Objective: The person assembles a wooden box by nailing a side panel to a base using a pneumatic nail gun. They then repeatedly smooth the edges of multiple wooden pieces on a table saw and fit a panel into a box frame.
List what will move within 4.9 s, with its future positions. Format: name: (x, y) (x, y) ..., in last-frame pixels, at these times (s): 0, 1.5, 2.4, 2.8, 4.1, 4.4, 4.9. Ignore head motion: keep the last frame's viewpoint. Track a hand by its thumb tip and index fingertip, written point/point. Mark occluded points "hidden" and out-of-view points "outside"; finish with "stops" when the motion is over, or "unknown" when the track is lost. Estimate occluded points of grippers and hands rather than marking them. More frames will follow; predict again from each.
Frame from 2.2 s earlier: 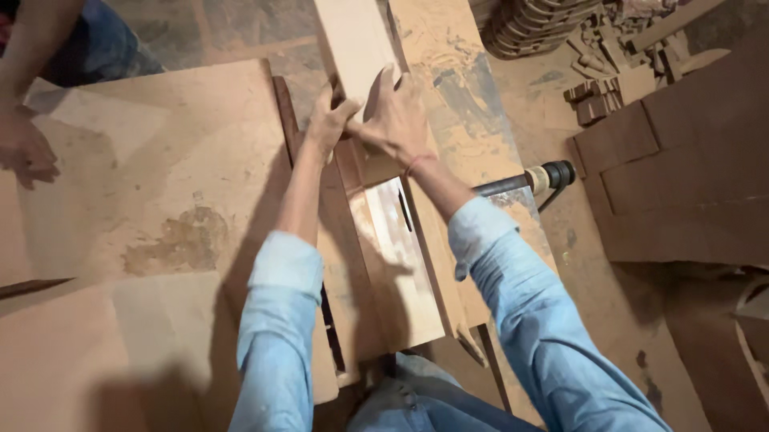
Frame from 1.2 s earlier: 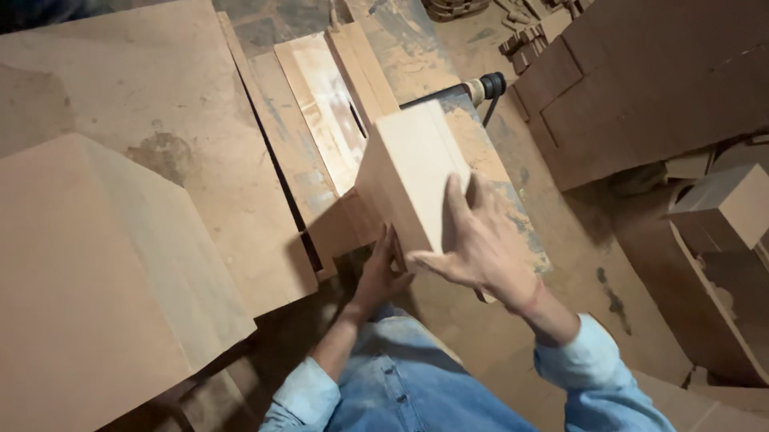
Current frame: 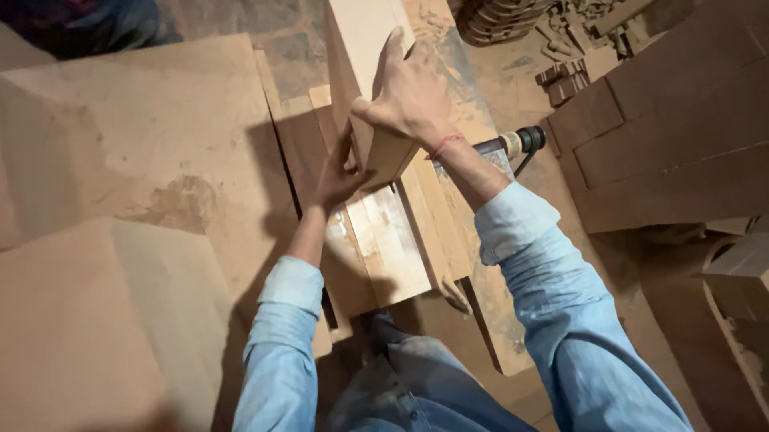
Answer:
pale wooden box: (375, 84) (130, 126) (130, 126) hidden hidden hidden hidden
pale wooden box: (84, 336) (84, 336) (360, 324) (430, 278) (354, 72) (349, 52) (382, 185)
left hand: (380, 172)/(353, 118) outside outside/(317, 399) (447, 404)/(409, 333) (353, 106)/(330, 77) (341, 75)/(324, 55) (398, 289)/(358, 240)
right hand: (364, 106)/(408, 30) (183, 232)/(167, 195) (443, 387)/(420, 369) (465, 344)/(449, 331) (341, 121)/(380, 59) (335, 87)/(368, 29) (392, 313)/(438, 254)

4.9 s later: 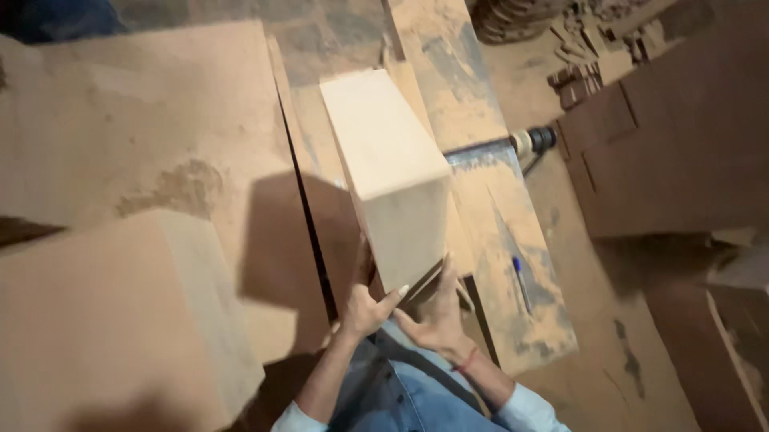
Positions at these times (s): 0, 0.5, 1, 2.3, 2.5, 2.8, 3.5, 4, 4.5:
pale wooden box: (390, 180) (453, 287) (420, 177) (385, 209) (426, 293) (438, 315) (397, 150) (358, 26) (343, 93)
left hand: (404, 284)/(366, 233) (431, 344)/(412, 288) (413, 264)/(388, 212) (334, 260)/(357, 227) (420, 359)/(396, 296) (453, 382)/(410, 309) (414, 231)/(387, 181) (367, 90)/(346, 53) (372, 193)/(342, 158)
right hand: (397, 307)/(446, 250) (451, 361)/(514, 279) (416, 241)/(469, 161) (388, 318)/(457, 274) (421, 390)/(497, 352) (442, 416)/(488, 364) (401, 240)/(440, 176) (360, 101)/(396, 37) (358, 210)/(398, 156)

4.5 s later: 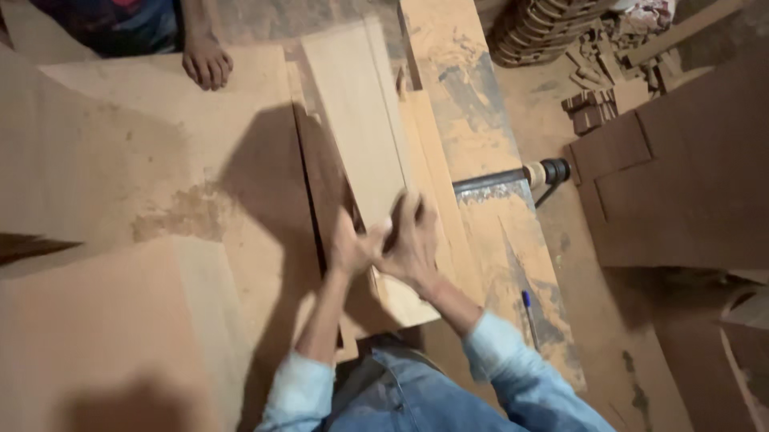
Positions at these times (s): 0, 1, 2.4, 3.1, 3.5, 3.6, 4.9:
pale wooden box: (363, 132) (461, 321) (425, 336) (165, 166) (154, 181) (154, 181) hidden
pale wooden box: (120, 342) (120, 342) (120, 342) (120, 342) (163, 372) (184, 383) (437, 305)
left hand: (385, 225)/(356, 188) (435, 361)/(406, 300) (430, 354)/(394, 304) outside outside outside (428, 391)/(421, 339)
right hand: (371, 242)/(414, 191) (451, 378)/(510, 294) (429, 385)/(472, 292) (219, 208)/(189, 180) (175, 318)/(181, 279) (227, 329)/(233, 294) outside/(489, 370)

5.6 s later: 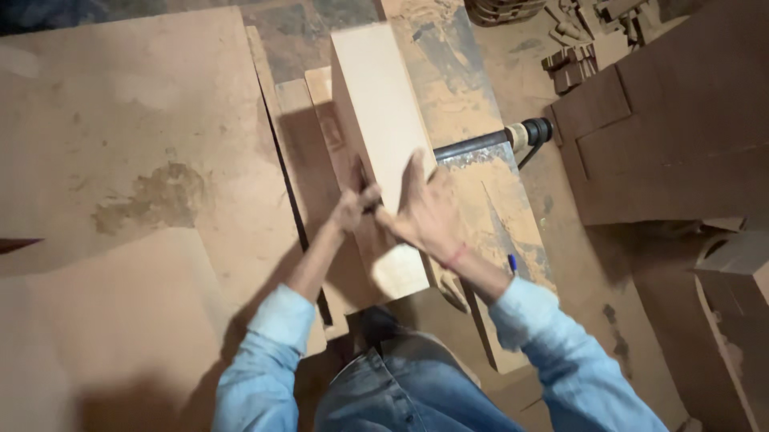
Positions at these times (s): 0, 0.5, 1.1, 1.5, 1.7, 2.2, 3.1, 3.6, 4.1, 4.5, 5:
pale wooden box: (382, 132) (352, 41) (354, 149) (441, 292) (440, 278) (423, 199) (356, 18) (381, 259) (427, 302) (423, 278) (420, 256)
left hand: (381, 188)/(359, 148) (341, 76)/(339, 58) (379, 230)/(358, 198) (426, 363)/(390, 303) (424, 350)/(398, 300) (411, 290)/(387, 241) (358, 123)/(330, 69) (338, 335)/(349, 276) (448, 384)/(405, 307) (450, 372)/(405, 289) (442, 345)/(396, 268)
right hand: (377, 213)/(426, 150) (343, 100)/(389, 34) (360, 259)/(415, 208) (470, 398)/(529, 342) (454, 393)/(515, 333) (419, 276)/(484, 197) (330, 26)/outside (384, 385)/(457, 327) (437, 418)/(486, 355) (435, 384)/(477, 308) (427, 360)/(470, 283)

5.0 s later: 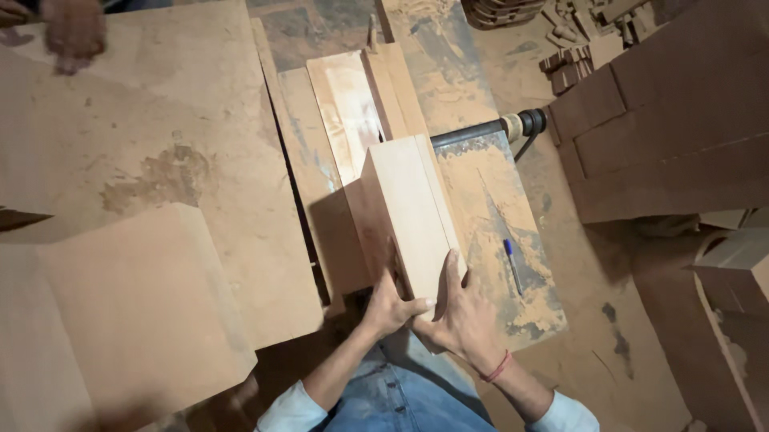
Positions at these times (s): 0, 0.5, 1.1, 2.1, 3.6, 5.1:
pale wooden box: (411, 222) (385, 143) (348, 34) (391, 214) (386, 78) (153, 138)
left hand: (431, 303)/(389, 236) (402, 219)/(368, 159) (357, 82)/(329, 42) (395, 303)/(364, 250) (391, 186)/(353, 114) (220, 297)/(196, 281)
right hand: (418, 319)/(459, 245) (392, 232)/(432, 166) (344, 93)/(388, 27) (424, 310)/(462, 225) (374, 116)/(424, 39) (224, 170)/(153, 136)

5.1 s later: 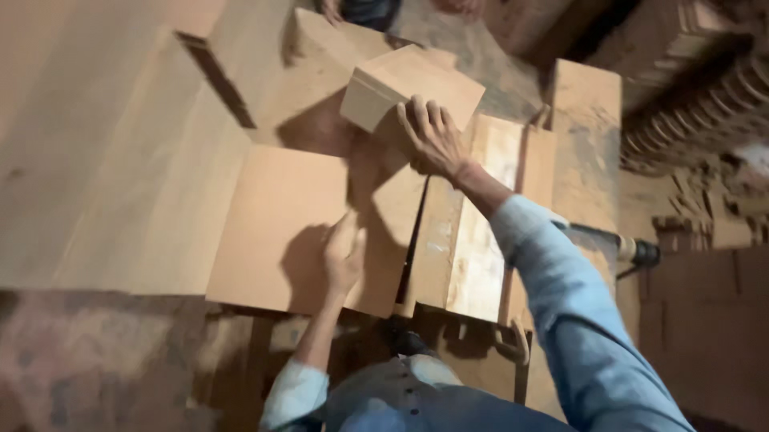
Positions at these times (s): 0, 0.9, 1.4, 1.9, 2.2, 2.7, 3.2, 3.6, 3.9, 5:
pale wooden box: (411, 102) (375, 98) hidden hidden hidden hidden hidden hidden hidden hidden
pale wooden box: (282, 230) (340, 278) (435, 281) (506, 313) (518, 264) (536, 133) (540, 88) (527, 214) (540, 276) (562, 129)
left hand: (359, 235)/(350, 214) (293, 347)/(255, 319) (394, 354)/(401, 322) (505, 355)/(494, 301) (516, 302)/(507, 262) (530, 154)/(515, 132) (533, 98)/(523, 83) (501, 291)/(492, 238) (485, 360)/(484, 292) (518, 206)/(520, 155)
right hand: (416, 149)/(402, 103) (371, 287)/(401, 256) (425, 339)/(492, 309) (490, 368)/(550, 336) (504, 317)/(559, 282) (518, 161)/(571, 133) (530, 102)/(576, 76) (517, 300)/(571, 271) (560, 374)/(634, 318) (554, 147)/(625, 102)

